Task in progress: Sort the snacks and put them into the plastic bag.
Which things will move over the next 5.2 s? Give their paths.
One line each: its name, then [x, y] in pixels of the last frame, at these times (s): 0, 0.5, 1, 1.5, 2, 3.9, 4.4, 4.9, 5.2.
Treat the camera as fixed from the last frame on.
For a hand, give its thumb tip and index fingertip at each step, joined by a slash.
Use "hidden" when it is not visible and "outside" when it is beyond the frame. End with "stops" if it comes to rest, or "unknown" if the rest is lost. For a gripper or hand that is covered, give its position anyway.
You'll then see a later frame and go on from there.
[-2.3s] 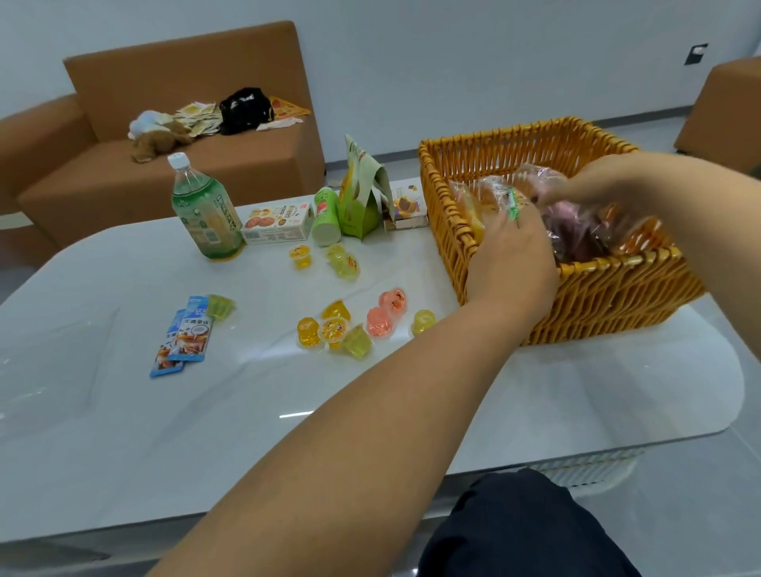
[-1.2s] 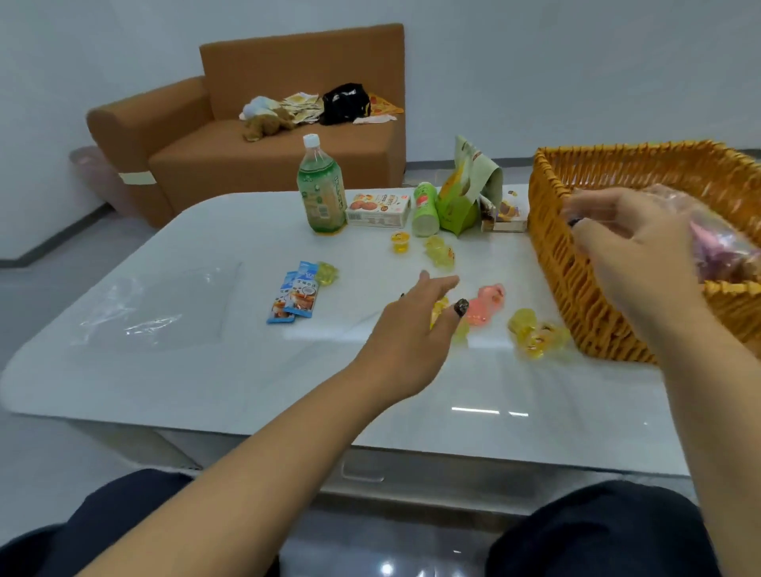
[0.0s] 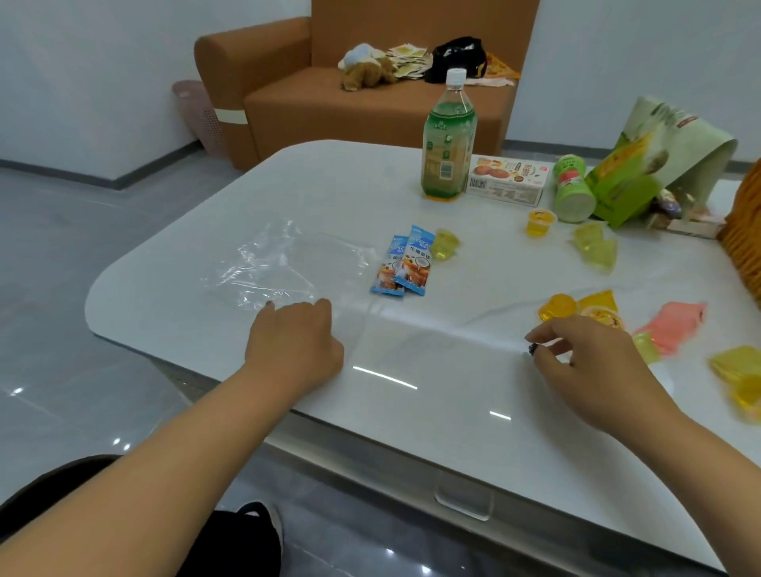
clear plastic bag with white lettering: [297, 276] [327, 280] [416, 284] [438, 323] [445, 345] [567, 467] [580, 455] [521, 308] [453, 217]
left hand: [327, 323]/[322, 310] [295, 350]/[298, 351] [389, 377]/[393, 370] [472, 418]/[476, 418] [522, 445]/[541, 438] [415, 500]/[470, 367] [443, 450]/[454, 376] [436, 404]/[404, 329] [455, 370]/[390, 306]
right hand: [536, 348]/[523, 341] [473, 387]/[453, 372] [525, 397]/[477, 379] [527, 388]/[508, 361] [481, 361]/[469, 331] unknown

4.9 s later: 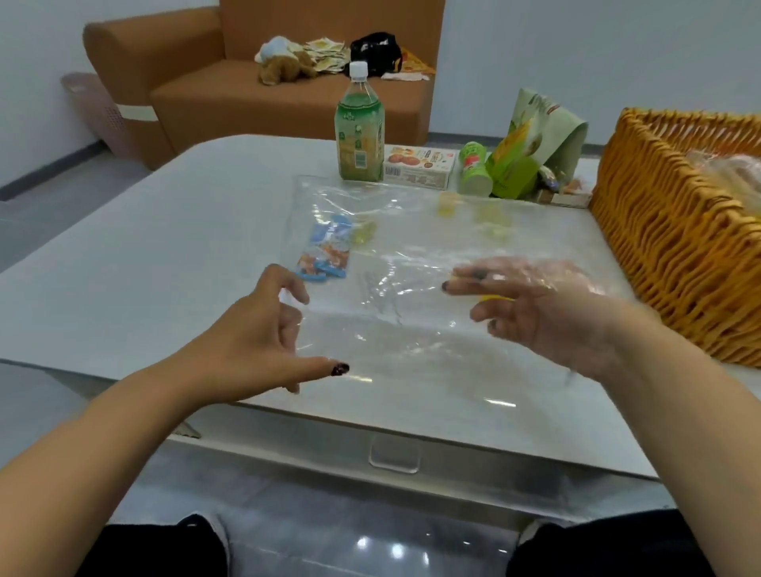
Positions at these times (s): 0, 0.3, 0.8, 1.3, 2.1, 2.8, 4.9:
clear plastic bag with white lettering: [434, 280] [372, 198] [382, 215] [386, 258] [411, 287] [486, 372] [491, 388]
pair of pink jelly cups: [547, 279] [547, 279] [547, 279] [545, 280] [531, 269] [472, 350] [384, 367]
left hand: [347, 366]/[313, 302] [352, 328]/[301, 284] [356, 322]/[315, 300] [336, 353]/[301, 316] [352, 364]/[325, 318] [388, 379]/[384, 326] [402, 330]/[409, 356]
right hand: [477, 279]/[455, 275] [558, 246]/[567, 222] [522, 278]/[539, 246] [519, 285]/[529, 270] [490, 248]/[455, 255] [416, 378]/[410, 356] [400, 380]/[379, 337]

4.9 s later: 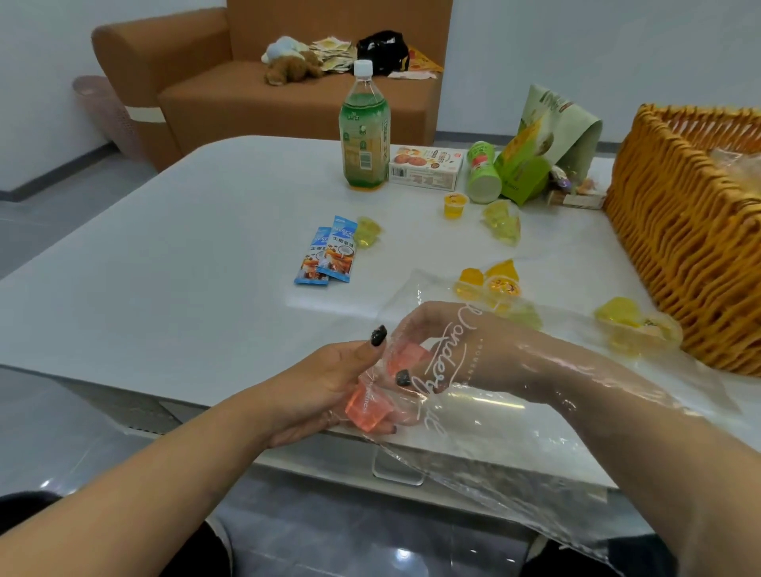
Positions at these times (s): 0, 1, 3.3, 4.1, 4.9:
clear plastic bag with white lettering: [499, 404] [386, 257] [510, 378] [505, 353] [470, 391]
pair of pink jelly cups: [383, 390] [299, 335] [387, 388] [388, 383] [350, 427]
yellow jelly cup: [502, 289] [502, 289] hidden [400, 327] [355, 365]
green jelly cup: [523, 316] [523, 316] hidden [449, 307] [372, 337]
left hand: [405, 343]/[414, 367] [300, 272]/[324, 294] [403, 314]/[427, 344] [379, 295]/[417, 323] [370, 326]/[404, 354]
right hand: [403, 395]/[382, 348] [513, 271]/[514, 257] unknown

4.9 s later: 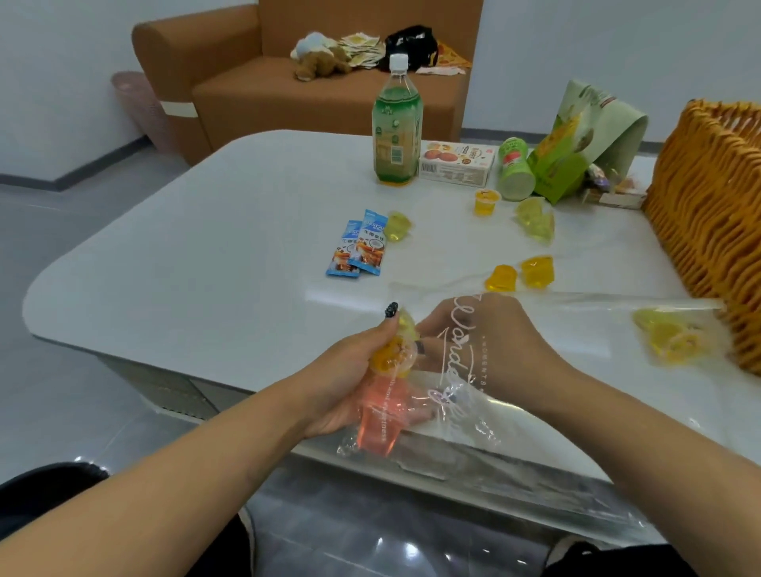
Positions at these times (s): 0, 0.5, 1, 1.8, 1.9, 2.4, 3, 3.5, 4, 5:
clear plastic bag with white lettering: [505, 387] [456, 305] [463, 305] [477, 330] [478, 342] [471, 358] [479, 357] [475, 364] [451, 321] [464, 310]
pair of pink jelly cups: [383, 416] [363, 372] [366, 378] [367, 382] [368, 389] [372, 411] [373, 408] [371, 419] [355, 384] [365, 381]
yellow jelly cup: [390, 356] [352, 319] [355, 322] [364, 325] [366, 331] [362, 351] [361, 349] [370, 356] [351, 329] [359, 326]
green jelly cup: [404, 330] [361, 291] [365, 293] [376, 296] [384, 301] [385, 320] [363, 317] [369, 331] [350, 307] [361, 305]
yellow jelly cup: [537, 272] [537, 272] [527, 279] [473, 344] [466, 352] [421, 308] [387, 298] [378, 304] [352, 282] [362, 277]
yellow jelly cup: [502, 280] [502, 280] [502, 280] [502, 280] [502, 280] [502, 280] [502, 280] [502, 280] [502, 280] [560, 273]
left hand: [406, 318]/[437, 348] [354, 291]/[396, 312] [358, 292]/[387, 304] [371, 295]/[395, 307] [378, 301]/[399, 311] [382, 307]/[408, 310] [361, 289]/[406, 306] [386, 299]/[418, 315] [357, 278]/[381, 293] [362, 273]/[387, 286]
right hand: [416, 346]/[417, 341] [558, 216]/[552, 188] [526, 273]/[523, 265] [486, 363]/[434, 306] [498, 353]/[486, 329] [419, 337]/[421, 293] [407, 333]/[390, 296] [386, 368]/[362, 307] [531, 252]/[524, 242] [566, 287]/[542, 258]

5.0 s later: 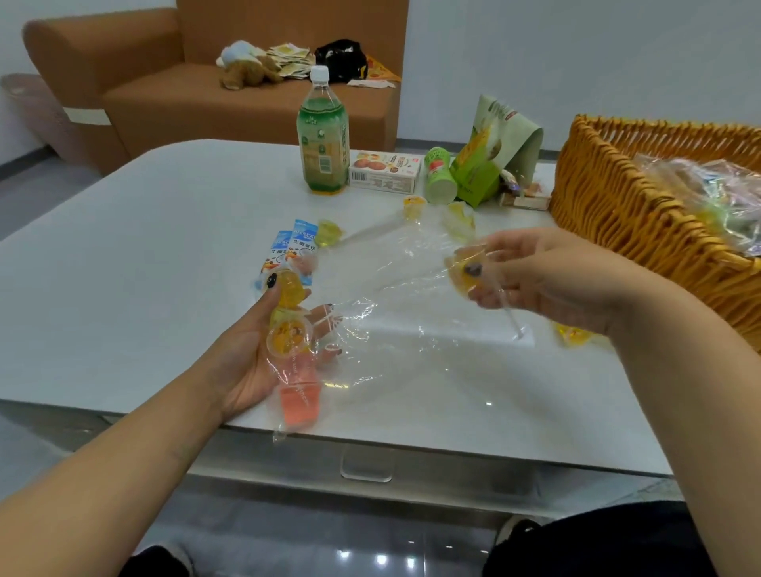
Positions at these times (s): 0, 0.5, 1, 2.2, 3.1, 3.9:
clear plastic bag with white lettering: [392, 312] [401, 327] [390, 313] [364, 298] [389, 326] [390, 338]
pair of pink jelly cups: [298, 393] [299, 399] [294, 398] [284, 400] [287, 406] [287, 408]
yellow jelly cup: [288, 337] [294, 341] [284, 340] [264, 342] [285, 347] [289, 347]
yellow jelly cup: [289, 287] [298, 291] [285, 288] [260, 293] [295, 293] [299, 294]
yellow jelly cup: [468, 270] [359, 383] [340, 384] [324, 372] [333, 392] [331, 396]
yellow jelly cup: [573, 333] hidden hidden hidden [502, 290] [322, 353]
left hand: [287, 282]/[317, 294] [294, 286]/[324, 299] [275, 282]/[316, 297] [260, 284]/[294, 294] [289, 287]/[325, 302] [297, 289]/[330, 299]
right hand: [475, 282]/[454, 257] [364, 376]/[342, 372] [395, 333]/[375, 324] [536, 337]/[530, 318] [516, 267]/[452, 286] [370, 358]/[335, 330]

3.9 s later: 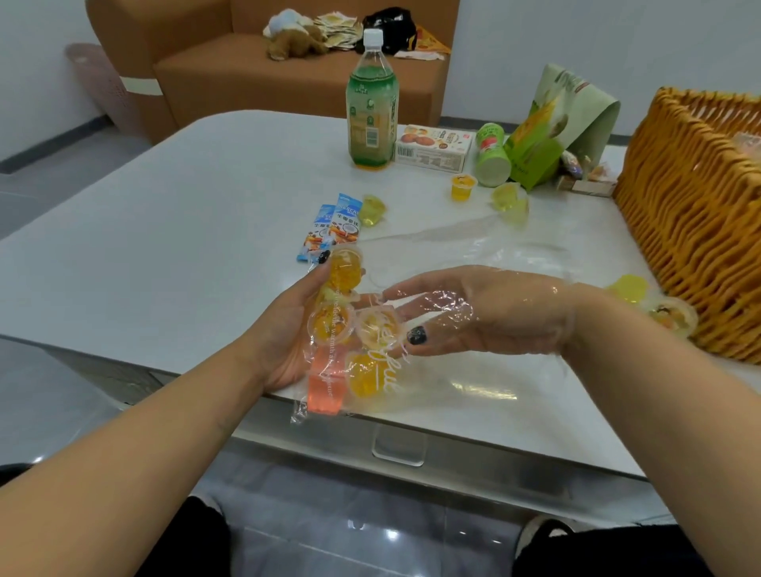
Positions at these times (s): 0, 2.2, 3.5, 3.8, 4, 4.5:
clear plastic bag with white lettering: [434, 321] [442, 322] hidden [444, 317] [444, 315] [414, 294]
pair of pink jelly cups: [326, 383] [337, 380] hidden [341, 377] [342, 376] [330, 369]
yellow jelly cup: [331, 322] [340, 322] hidden [343, 318] [342, 317] [314, 311]
yellow jelly cup: [344, 269] [354, 261] hidden [358, 261] [357, 258] [316, 252]
yellow jelly cup: [369, 375] [382, 376] hidden [387, 371] [389, 369] [376, 361]
green jelly cup: [672, 316] [380, 285] hidden [381, 284] [379, 284] [352, 302]
green jelly cup: [628, 289] [628, 289] [440, 274] [400, 252] [395, 250] [345, 259]
left hand: [342, 263]/[374, 276] [375, 288]/[387, 276] unknown
right hand: [418, 340]/[380, 308] [413, 301]/[393, 275] [451, 278]/[434, 267] [437, 269]/[421, 256] [432, 274]/[408, 252] [430, 254]/[401, 240]

